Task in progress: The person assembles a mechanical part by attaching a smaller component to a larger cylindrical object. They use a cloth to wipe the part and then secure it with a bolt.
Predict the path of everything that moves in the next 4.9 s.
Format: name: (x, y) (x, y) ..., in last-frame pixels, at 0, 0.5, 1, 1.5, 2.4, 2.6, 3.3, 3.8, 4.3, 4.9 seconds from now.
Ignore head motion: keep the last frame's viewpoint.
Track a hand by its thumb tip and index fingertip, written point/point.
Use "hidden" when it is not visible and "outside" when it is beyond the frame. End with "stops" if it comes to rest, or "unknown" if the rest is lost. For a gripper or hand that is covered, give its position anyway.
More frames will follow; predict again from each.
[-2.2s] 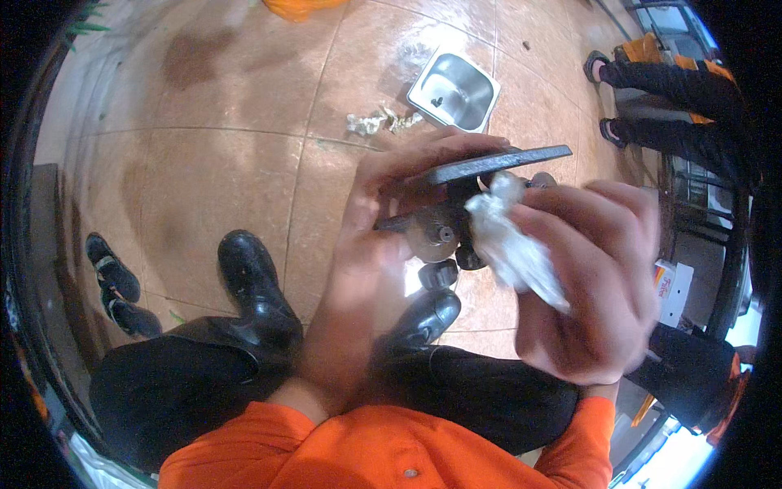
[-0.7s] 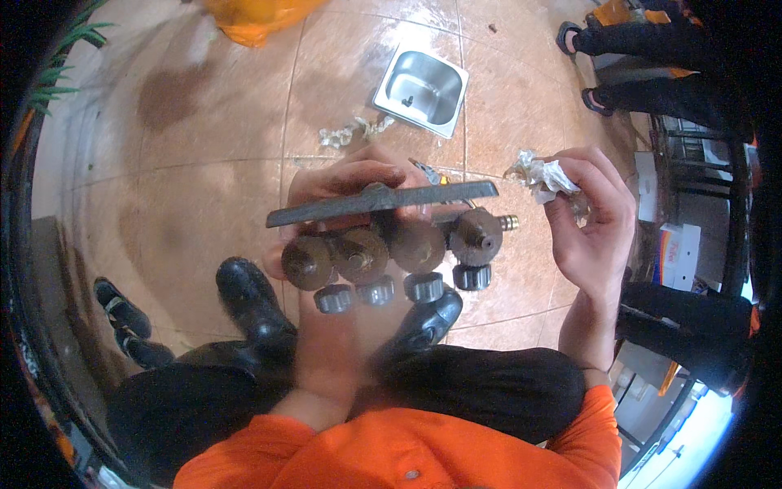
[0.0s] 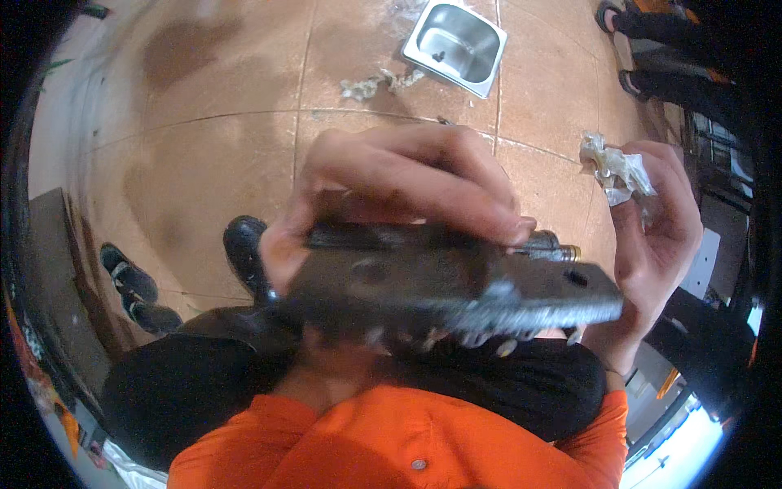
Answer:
metal gas valve manifold with four knobs: (440, 287) (458, 274) (389, 342) (368, 200) (283, 132) (326, 119) (362, 156) (353, 162) (344, 121) (359, 130)
crumpled white wiping cloth: (615, 169) (590, 163) (579, 159) (575, 164) (426, 239) (413, 245) (389, 242) stops
left hand: (339, 276)/(475, 255) (271, 290)/(498, 205) (268, 311)/(447, 344) (318, 114)/(354, 149) (205, 164)/(232, 110) (267, 139)/(295, 102) (323, 166)/(354, 134) (316, 185)/(357, 140) (278, 152)/(318, 112) (321, 134)/(351, 118)
right hand: (622, 199)/(624, 164) (600, 186)/(599, 157) (595, 184)/(592, 146) (586, 187)/(584, 148) (443, 236)/(445, 241) (423, 239)/(424, 227) (555, 189)/(554, 161) (565, 171)/(561, 149) unknown

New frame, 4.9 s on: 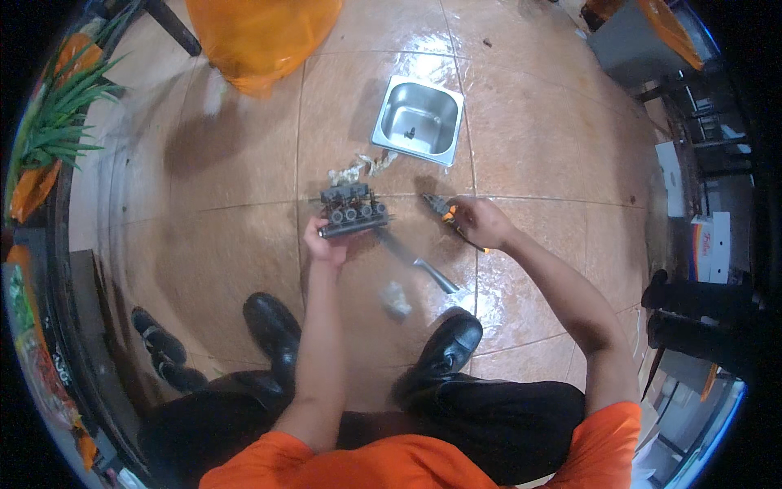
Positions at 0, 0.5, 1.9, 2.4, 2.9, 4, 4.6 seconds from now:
metal gas valve manifold with four knobs: (352, 211) (376, 210) hidden hidden hidden hidden hidden
left hand: (320, 219)/(345, 202) (342, 215)/(359, 211) (89, 352)/(116, 372) unknown
right hand: (460, 221)/(452, 206) (412, 217)/(410, 214) (722, 191)/(696, 215) outside/(622, 9) unknown

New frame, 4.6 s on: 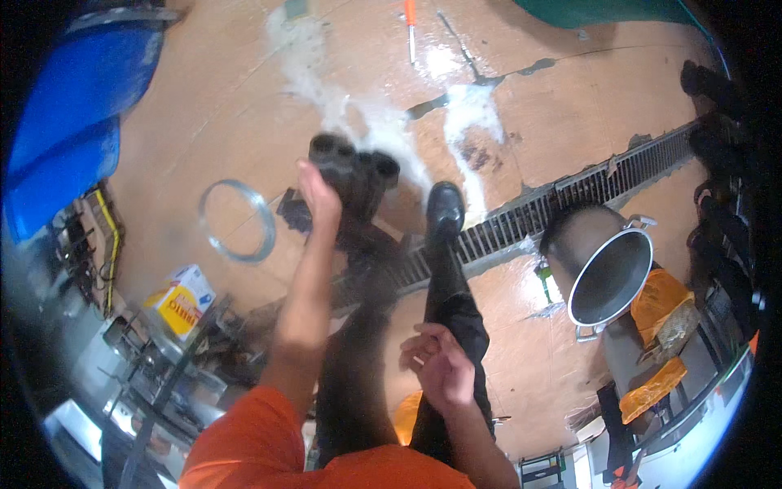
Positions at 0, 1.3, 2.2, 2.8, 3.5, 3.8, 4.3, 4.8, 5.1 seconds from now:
metal gas valve manifold with four knobs: hidden hidden (479, 430) (479, 430) (479, 430) (479, 430) (479, 430) (471, 421) (486, 450)
black cast-iron ring burner with tubes: (345, 202) (312, 299) (456, 461) (511, 452) (524, 440) (523, 438) (531, 458) (524, 459) (521, 444)
left hand: (296, 166)/(323, 162) (257, 339)/(283, 341) outside (546, 480)/(524, 482) (551, 458)/(534, 459) (552, 459)/(534, 461) (552, 462)/(541, 462) (543, 464)/(534, 465) (542, 459)/(534, 456)
right hand: (448, 337)/(421, 328) (322, 324)/(310, 320) (449, 486)/(455, 481) (508, 474)/(514, 469) (522, 453)/(527, 450) (523, 456)/(527, 452) (481, 436)/(480, 434) (472, 428)/(470, 426) (485, 459)/(485, 455)

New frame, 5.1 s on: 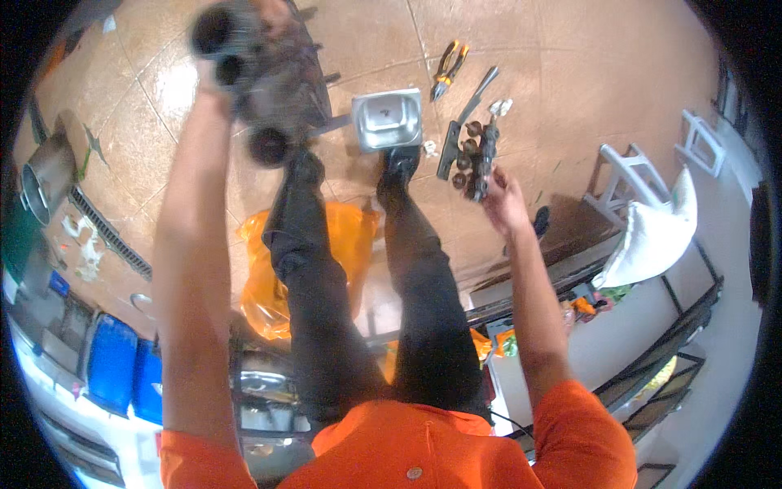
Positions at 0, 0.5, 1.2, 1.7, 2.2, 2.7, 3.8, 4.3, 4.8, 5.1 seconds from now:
metal gas valve manifold with four knobs: (470, 156) (514, 97) (477, 24) (460, 3) outside outside outside outside (236, 163) (226, 235)
black cast-iron ring burner with tubes: (271, 79) (302, 64) (339, 43) (314, 48) (314, 48) (315, 43) (321, 45) (255, 60) (218, 64) (277, 92)
left hand: outside/(268, 29) outside/(317, 16) outside outside outside outside outside outside (214, 47)/(270, 42) (210, 126)/(254, 94)
right hand: (483, 175)/(478, 167) (501, 169)/(541, 148) (476, 114)/(521, 74) (469, 99)/(504, 63) (450, 87)/(485, 46) (432, 54)/(469, 29) (414, 25)/outside (361, 73)/outside (263, 232)/(242, 136) (248, 303)/(222, 247)

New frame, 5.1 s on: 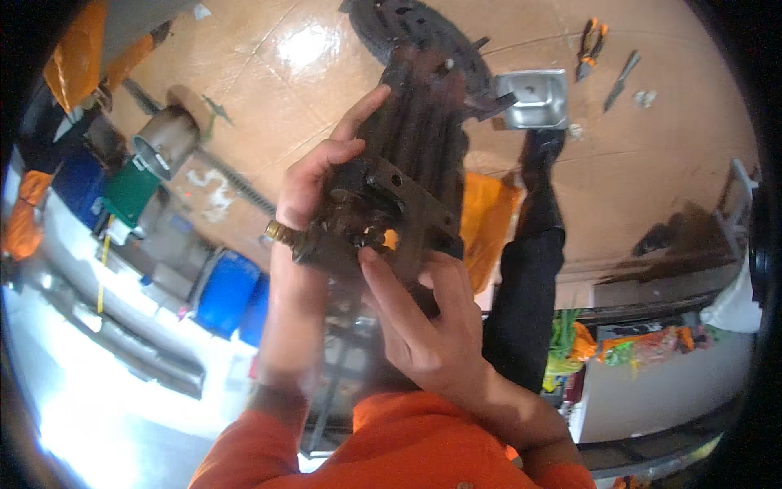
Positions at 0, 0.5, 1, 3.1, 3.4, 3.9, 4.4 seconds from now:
metal gas valve manifold with four knobs: (373, 232) (367, 222) (365, 215) hidden (295, 107) (251, 138) (274, 132)
black cast-iron ring burner with tubes: (422, 98) (453, 99) (441, 100) (393, 65) (458, 86) (442, 85) (456, 91)
left hand: (352, 133)/(394, 91) (316, 130)/(364, 93) (284, 123)/(358, 109) (261, 152)/(237, 154) (347, 136)/(288, 115) (314, 153)/(280, 124) (325, 153)/(274, 116)
right hand: (387, 298)/(369, 255) (386, 296)/(369, 245) (424, 294)/(388, 255) (352, 199)/(291, 144) (558, 10)/outside (509, 33)/(489, 30) (412, 22)/outside

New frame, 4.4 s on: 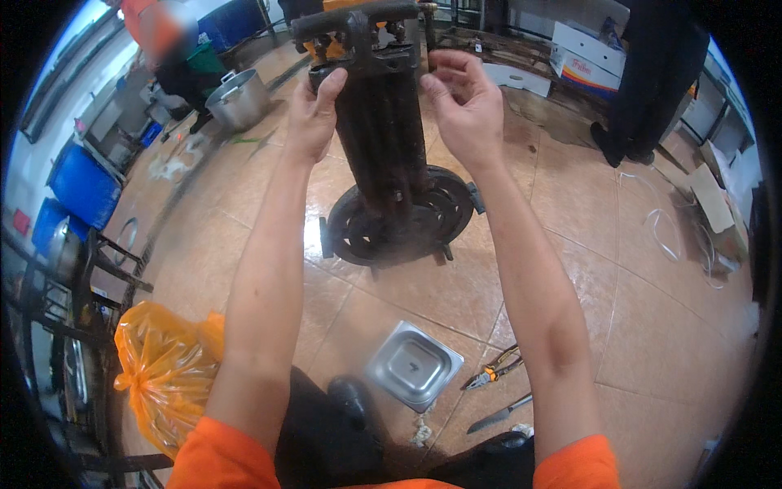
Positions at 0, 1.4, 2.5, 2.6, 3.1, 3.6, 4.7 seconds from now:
metal gas valve manifold with four knobs: (360, 37) (386, 35) (407, 40) (407, 40) (400, 40) (405, 38) (387, 37)
black cast-iron ring burner with tubes: (391, 171) (398, 177) (408, 175) (408, 175) (404, 174) (406, 173) (397, 171)
left hand: (339, 69)/(345, 61) (341, 64)/(362, 55) (355, 58)/(383, 49) (356, 60)/(381, 49) (343, 60)/(375, 51) (355, 60)/(382, 51) (336, 57)/(368, 53)
right hand: (430, 74)/(435, 61) (437, 64)/(441, 63) (459, 62)/(462, 62) (457, 62)/(460, 61) (449, 64)/(452, 62) (452, 62)/(457, 59) (435, 63)/(441, 60)

